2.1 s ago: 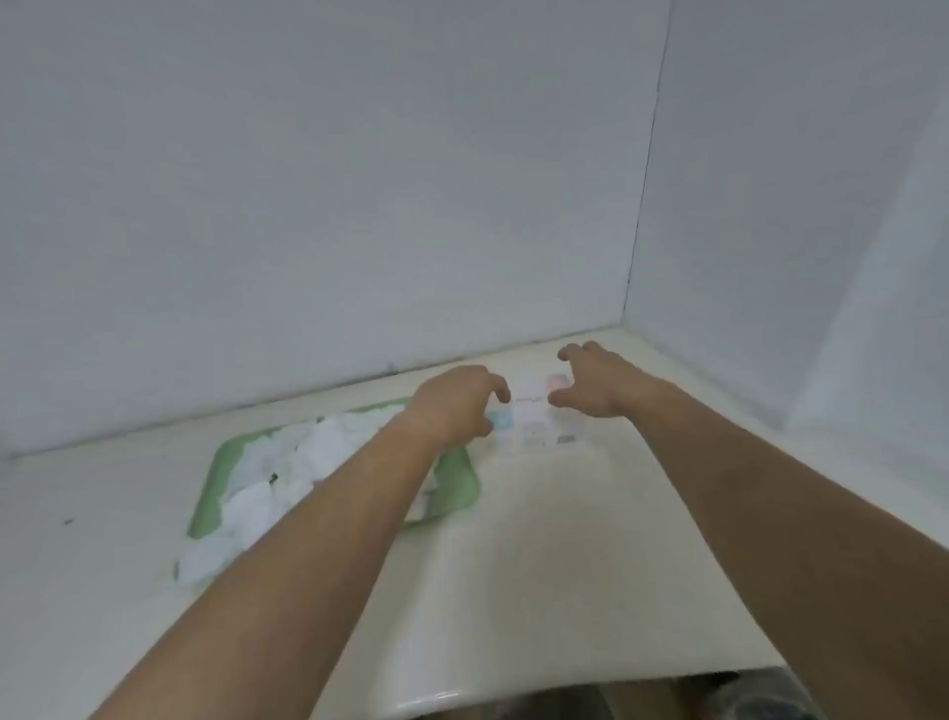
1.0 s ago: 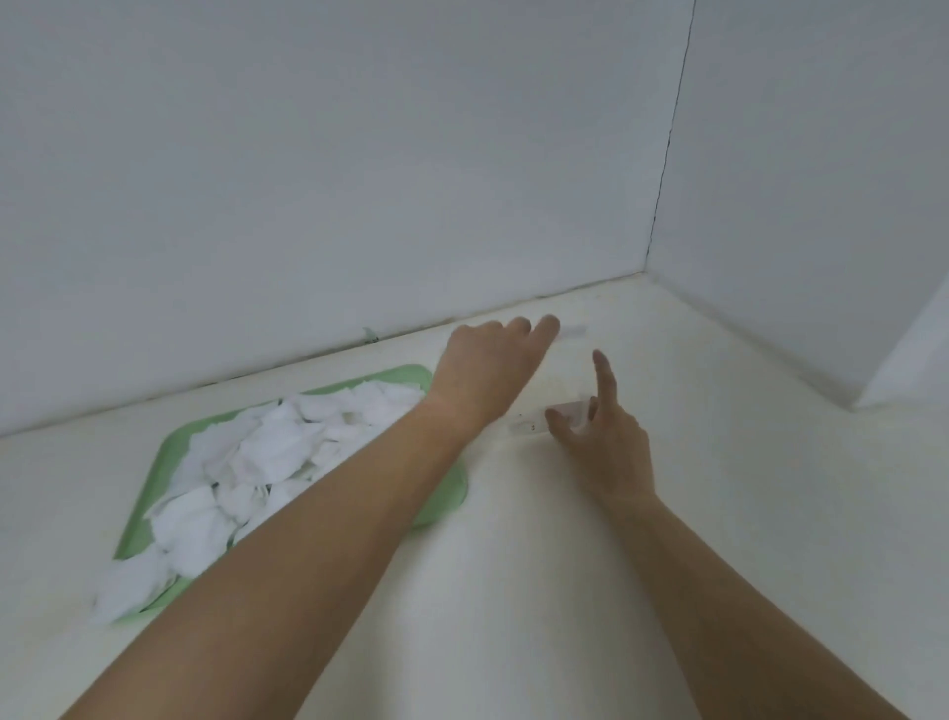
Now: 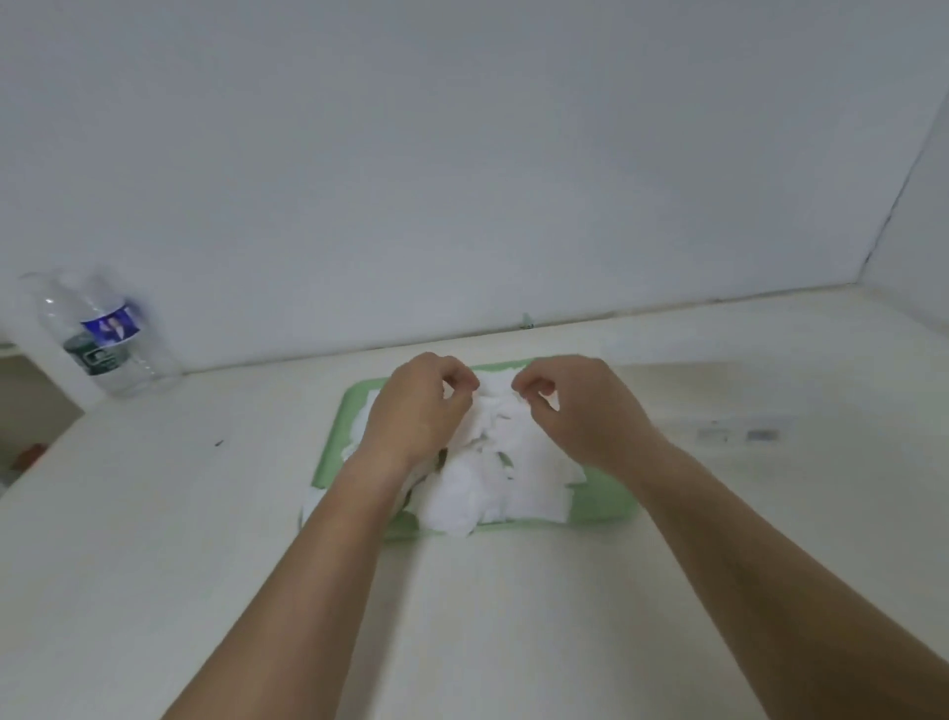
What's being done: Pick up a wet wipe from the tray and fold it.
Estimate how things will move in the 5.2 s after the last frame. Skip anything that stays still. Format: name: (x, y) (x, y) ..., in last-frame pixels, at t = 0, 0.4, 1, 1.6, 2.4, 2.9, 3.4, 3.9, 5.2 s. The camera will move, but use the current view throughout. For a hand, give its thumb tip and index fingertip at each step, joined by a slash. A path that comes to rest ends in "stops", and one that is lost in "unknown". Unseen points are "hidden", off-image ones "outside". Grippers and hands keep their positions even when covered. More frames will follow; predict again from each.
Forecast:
small stack of white wet wipes: hidden (530, 398) (534, 387) (520, 381) (507, 378) (500, 380) (491, 377) (497, 378) (522, 381)
left hand: (466, 383)/(477, 385) (507, 380)/(516, 382) (513, 358)/(511, 339) (492, 366)/(513, 365) (501, 373)/(485, 349) (501, 374)/(477, 341) (489, 372)/(477, 351) (494, 372)/(483, 352) (499, 360)/(511, 360)
right hand: (536, 393)/(514, 389) (539, 417)/(554, 395) (548, 387)/(537, 358) (531, 375)/(524, 349) (519, 370)/(521, 339) (509, 349)/(502, 341) (548, 426)/(556, 412) (539, 428)/(519, 429) (520, 373)/(536, 354)

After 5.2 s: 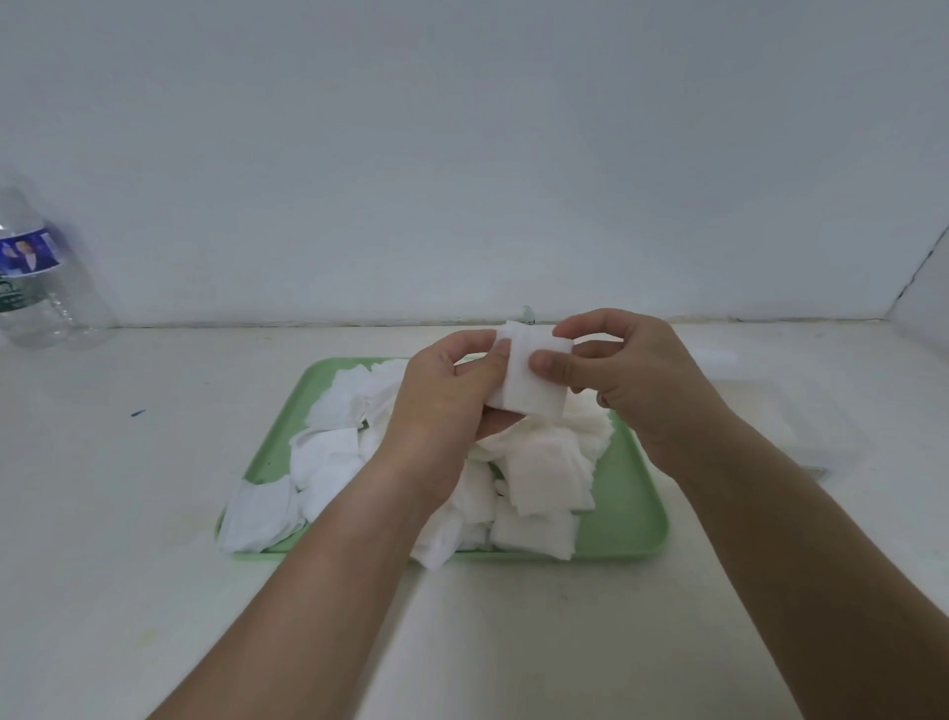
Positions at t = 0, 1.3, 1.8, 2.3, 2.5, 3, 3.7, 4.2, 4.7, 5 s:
small stack of white wet wipes: (529, 370) (443, 334) (520, 382) (513, 380) (491, 350) (521, 357) (509, 358) (498, 345) (515, 370) (517, 374)
left hand: (505, 339)/(518, 344) (442, 333)/(440, 313) (515, 375)/(519, 360) (500, 369)/(505, 356) (475, 347)/(471, 330) (509, 352)/(526, 334) (488, 332)/(510, 339) (463, 325)/(482, 335) (496, 337)/(521, 348) (493, 333)/(519, 351)
right hand: (532, 357)/(552, 338) (545, 362)/(537, 357) (547, 358)/(541, 353) (534, 360)/(524, 364) (569, 332)/(567, 334) (548, 346)/(544, 335) (537, 344)/(548, 334) (551, 329)/(562, 326) (544, 347)/(553, 345) (537, 350)/(548, 351)

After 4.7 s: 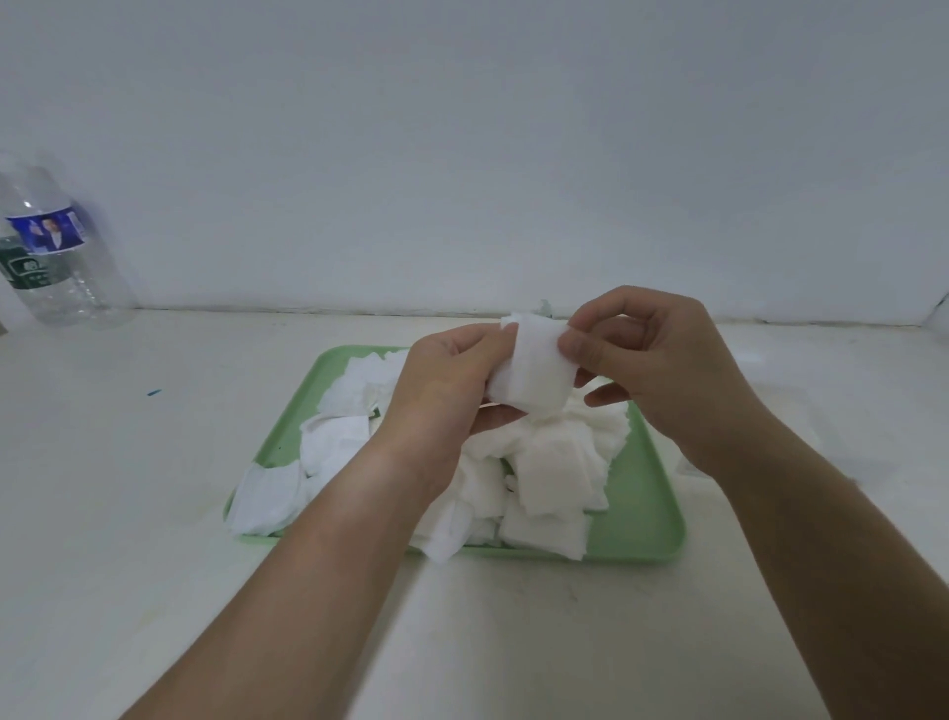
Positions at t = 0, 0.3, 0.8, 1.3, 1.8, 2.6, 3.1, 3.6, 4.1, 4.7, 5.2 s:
small stack of white wet wipes: (532, 362) (534, 367) (490, 341) (491, 343) (543, 364) (524, 370) (484, 408) (464, 408) (469, 414) (536, 446) (467, 403)
left hand: (514, 328)/(539, 340) (511, 323)/(537, 343) (488, 332)/(484, 313) (487, 335)/(489, 317) (522, 355)/(526, 336) (519, 373)/(525, 335) (481, 414)/(490, 380) (462, 414)/(473, 381) (468, 418)/(473, 385) (538, 443)/(541, 414) (470, 402)/(459, 368)
right hand: (564, 339)/(574, 337) (556, 342)/(567, 343) (545, 432)/(562, 424) (569, 402)/(563, 387) (581, 352)/(561, 341) (605, 314)/(597, 347) (553, 455)/(570, 441) (586, 422)/(584, 427) (595, 423)/(590, 404) (563, 433)/(565, 424) (601, 424)/(585, 433)

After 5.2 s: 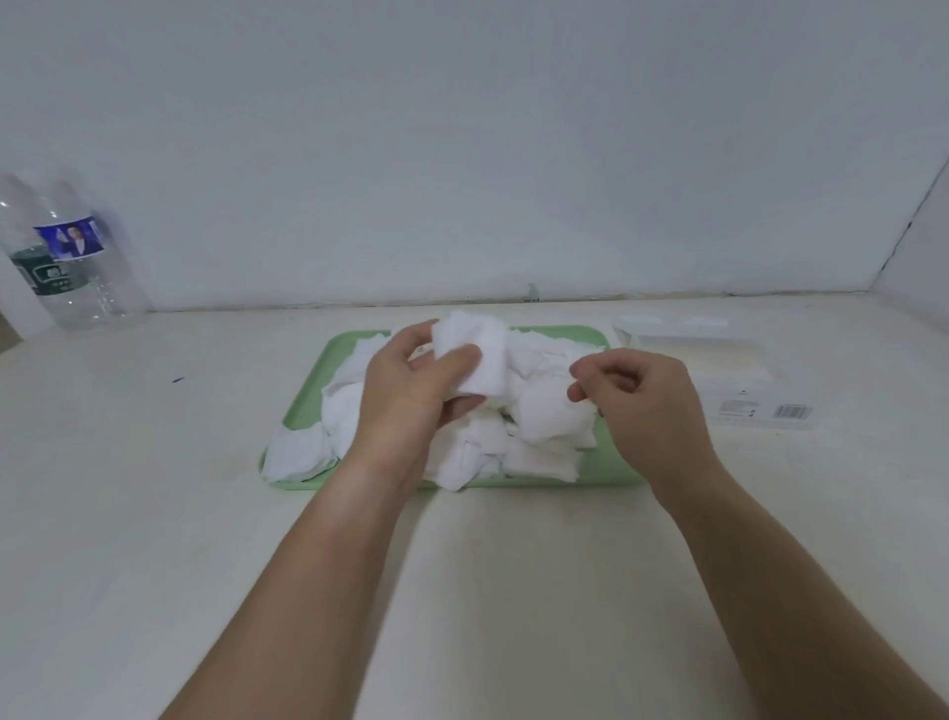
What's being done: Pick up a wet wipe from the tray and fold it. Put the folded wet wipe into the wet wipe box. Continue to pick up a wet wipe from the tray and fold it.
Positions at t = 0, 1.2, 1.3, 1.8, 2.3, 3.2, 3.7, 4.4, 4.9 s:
small stack of white wet wipes: (470, 353) (489, 375) (490, 374) (537, 383) (555, 382) (679, 344) (660, 342) stops
left hand: (472, 351)/(461, 326) (491, 368)/(492, 356) (492, 368)/(496, 355) (515, 374)/(533, 360) (551, 405)/(548, 360) (654, 348)/(652, 345) (655, 368)/(657, 361) (582, 324)/(579, 327) (481, 327)/(483, 331)
right hand: (584, 365)/(571, 372) (606, 367)/(606, 360) (592, 372)/(595, 355) (555, 377)/(559, 353) (567, 375)/(580, 326) (684, 344)/(675, 317) (666, 334)/(668, 320) (661, 291)/(644, 276) (543, 398)/(572, 374)

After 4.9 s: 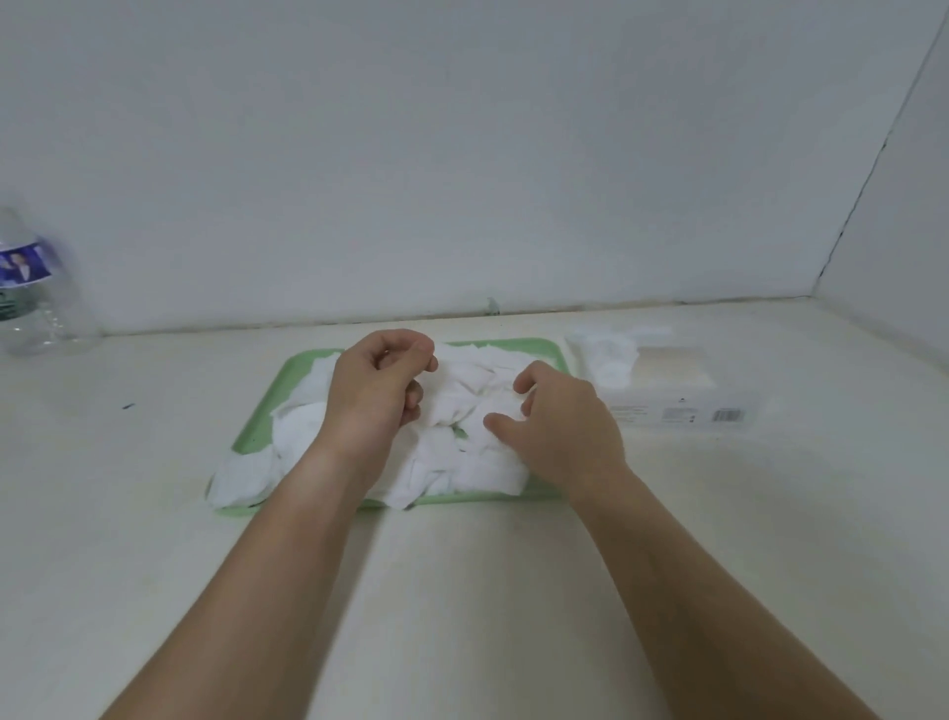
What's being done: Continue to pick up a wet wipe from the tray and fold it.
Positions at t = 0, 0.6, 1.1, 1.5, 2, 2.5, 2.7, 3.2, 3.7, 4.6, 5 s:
small stack of white wet wipes: (497, 420) (501, 411) (442, 357) (350, 344) (360, 349) (414, 367) (425, 373) (450, 374) (453, 373) (359, 345) (386, 359)
left hand: (426, 346)/(428, 350) (429, 362)/(428, 367) (438, 359)/(439, 356) (348, 349)/(352, 344) (357, 355)/(361, 352) (412, 372)/(414, 364) (423, 376)/(425, 367) (439, 377)/(447, 364) (434, 350)/(454, 364) (361, 356)/(364, 347) (382, 365)/(390, 355)
right hand: (491, 413)/(520, 388) (518, 395)/(524, 414) (511, 353)/(499, 353) (435, 415)/(443, 388) (459, 373)/(442, 358) (492, 344)/(479, 344) (482, 348)/(474, 342) (460, 364)/(474, 343) (455, 362)/(485, 357) (470, 398)/(463, 398) (500, 360)/(485, 354)

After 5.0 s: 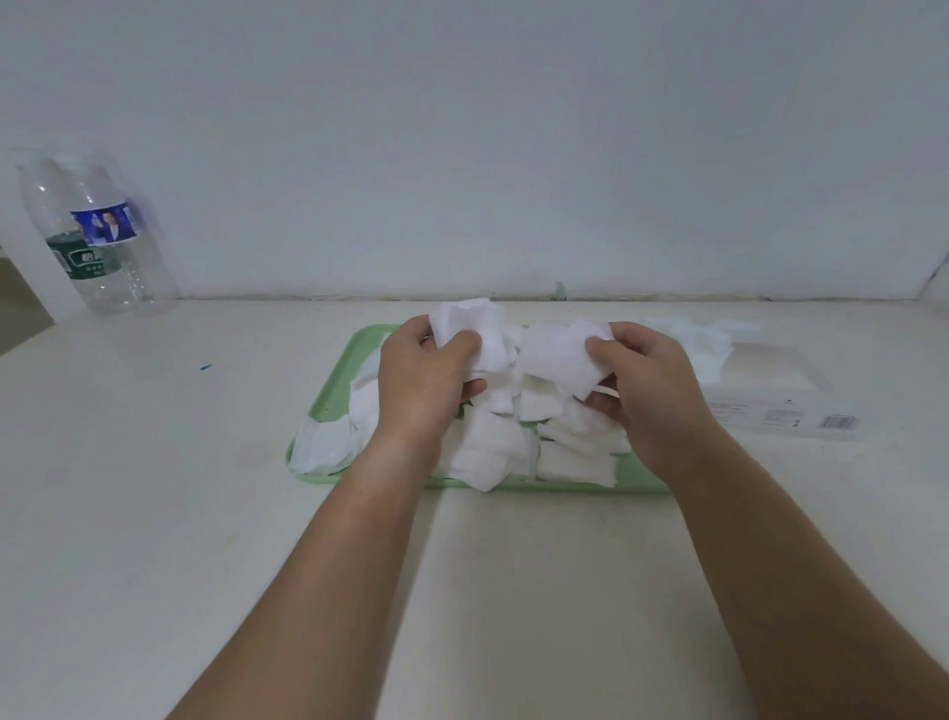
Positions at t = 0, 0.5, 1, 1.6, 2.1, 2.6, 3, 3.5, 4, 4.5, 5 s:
small stack of white wet wipes: (472, 336) (543, 366) (549, 378) (551, 382) (522, 364) (537, 358) (549, 373) (553, 361) (560, 365) (552, 348) (552, 363)
left hand: (468, 341)/(475, 332) (532, 388)/(541, 375) (528, 400)/(550, 382) (544, 373)/(558, 378) (506, 365)/(524, 362) (512, 367)/(538, 346) (546, 372)/(562, 355) (544, 371)/(565, 354) (544, 371)/(568, 351) (533, 365)/(550, 345) (539, 385)/(567, 352)
right hand: (591, 344)/(576, 337) (560, 343)/(570, 321) (562, 348)/(568, 329) (560, 349)/(564, 340) (617, 301)/(616, 295) (561, 338)/(570, 331) (560, 355)/(564, 344) (562, 343)/(581, 307) (564, 346)/(562, 326) (595, 319)/(604, 311) (577, 345)/(577, 337)

